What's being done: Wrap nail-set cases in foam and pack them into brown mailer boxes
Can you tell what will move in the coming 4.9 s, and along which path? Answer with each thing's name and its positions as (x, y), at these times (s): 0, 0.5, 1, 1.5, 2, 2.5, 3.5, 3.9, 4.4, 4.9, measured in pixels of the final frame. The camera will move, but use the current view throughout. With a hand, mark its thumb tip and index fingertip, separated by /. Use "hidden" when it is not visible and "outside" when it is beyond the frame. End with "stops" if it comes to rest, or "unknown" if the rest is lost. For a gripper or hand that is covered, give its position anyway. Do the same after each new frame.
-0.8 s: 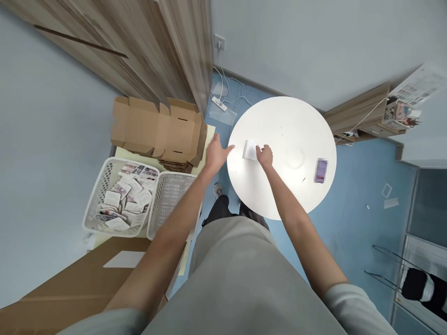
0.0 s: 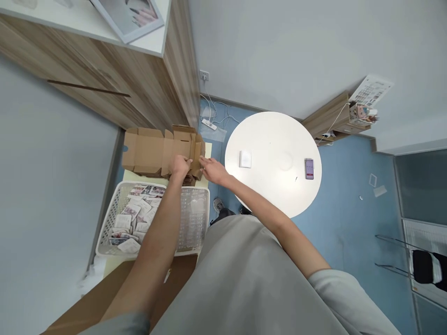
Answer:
brown cardboard mailer box: (164, 153) (164, 153) (185, 134) (285, 125) (285, 169) (273, 171) (273, 174) stops
left hand: (192, 161)/(189, 163) (190, 164)/(191, 166) (190, 143)/(189, 149) (282, 158)/(283, 159) unknown
right hand: (201, 169)/(197, 161) (198, 175)/(195, 172) (195, 170)/(194, 171) (285, 172)/(280, 168) (301, 185)/(297, 180) (285, 170)/(283, 167) (277, 192)/(280, 173) stops

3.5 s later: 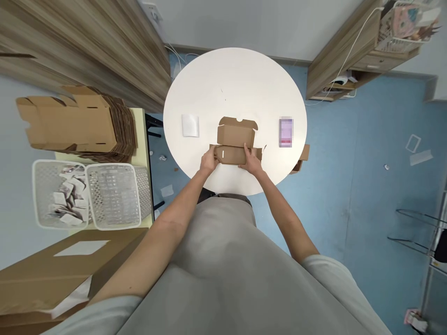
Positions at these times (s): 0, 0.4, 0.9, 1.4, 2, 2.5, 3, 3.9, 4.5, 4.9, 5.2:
right hand: (239, 167)/(244, 143) (239, 165)/(244, 143) (238, 166)/(243, 143) (237, 167)/(242, 142) (236, 167)/(242, 142) (262, 162)/(260, 160) (255, 164)/(255, 155) (250, 157)/(246, 160) (250, 161)/(248, 165) (251, 162)/(248, 164) (251, 159)/(253, 165)

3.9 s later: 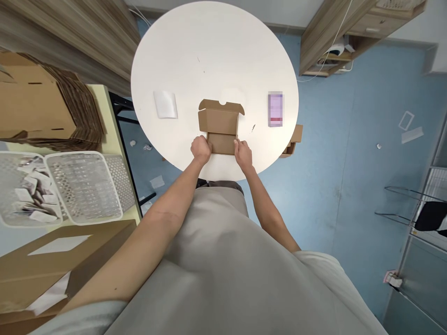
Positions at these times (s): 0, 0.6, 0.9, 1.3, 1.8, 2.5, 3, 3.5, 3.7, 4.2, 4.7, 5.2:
white foam-wrapped nail-set case: (166, 104) (166, 104) (166, 104) (166, 104) (163, 105) (186, 151) (220, 152) (223, 145) stops
left hand: (207, 145)/(208, 143) (208, 145)/(209, 144) (208, 146)/(209, 144) (200, 136)/(197, 135) (183, 112)/(168, 103) (181, 151)/(183, 141) (216, 150)/(214, 149) (217, 143)/(219, 146) (215, 144)/(219, 148) (202, 129)/(200, 127) (210, 124)/(201, 108) (209, 128)/(206, 122)
right hand: (236, 139)/(233, 143) (237, 145)/(236, 148) (239, 145)/(235, 148) (238, 142)/(241, 149) (249, 170)/(248, 174) (224, 162)/(229, 159) (222, 150)/(227, 153) (228, 142)/(228, 147) (229, 143)/(227, 147) (243, 132)/(242, 136) (236, 120)/(241, 118) (237, 131)/(236, 131)

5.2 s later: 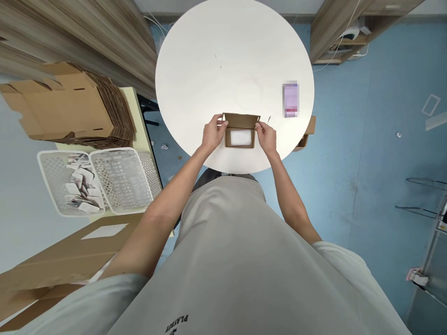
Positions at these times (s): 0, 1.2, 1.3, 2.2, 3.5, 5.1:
brown cardboard mailer box: (240, 130) (242, 143) (242, 144) (243, 143) (243, 142) (243, 152)
left hand: (229, 120)/(224, 115) (227, 156)/(230, 157) (227, 157)/(231, 159) (231, 151)/(233, 156) (229, 153)/(232, 150) (229, 152)/(230, 158)
right hand: (256, 120)/(253, 122) (257, 158)/(254, 161) (257, 158)/(254, 162) (259, 153)/(253, 154) (258, 152)/(257, 148) (258, 151)/(257, 157)

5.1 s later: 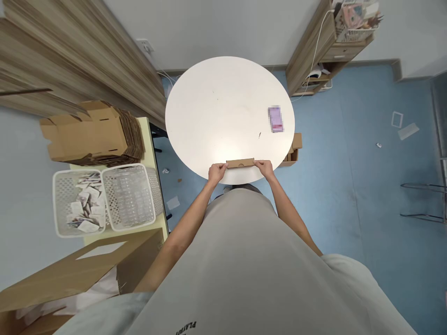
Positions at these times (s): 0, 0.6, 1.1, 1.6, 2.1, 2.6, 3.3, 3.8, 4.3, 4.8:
brown cardboard mailer box: (240, 163) (240, 163) (240, 163) (244, 170) (247, 177) (276, 166) (302, 138) (283, 134) stops
left hand: (227, 164)/(228, 169) (227, 164)/(227, 168) (227, 163)/(228, 164) (231, 172)/(232, 168) (235, 178)/(234, 175) (269, 158)/(265, 160) (294, 145)/(292, 142) (283, 140)/(276, 136) (287, 143)/(279, 139) (310, 138)/(306, 130)
right hand: (253, 161)/(253, 166) (254, 162)/(253, 165) (254, 160)/(252, 163) (258, 173)/(256, 171) (261, 177)/(258, 180) (289, 164)/(287, 175) (312, 143)/(308, 145) (291, 135)/(288, 137) (292, 141)/(290, 144) (310, 136)/(306, 138)

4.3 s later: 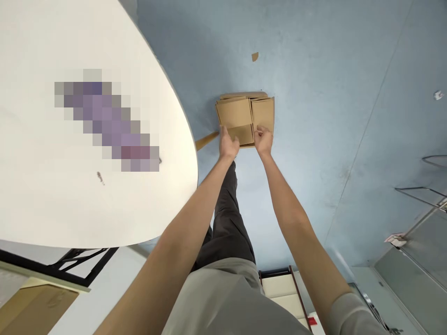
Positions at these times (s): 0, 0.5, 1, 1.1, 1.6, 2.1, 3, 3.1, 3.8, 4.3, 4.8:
left hand: (241, 134)/(229, 121) (229, 211)/(226, 180) outside outside outside outside outside outside outside outside outside
right hand: (253, 126)/(253, 126) (250, 177)/(246, 171) outside outside outside outside outside outside outside outside outside

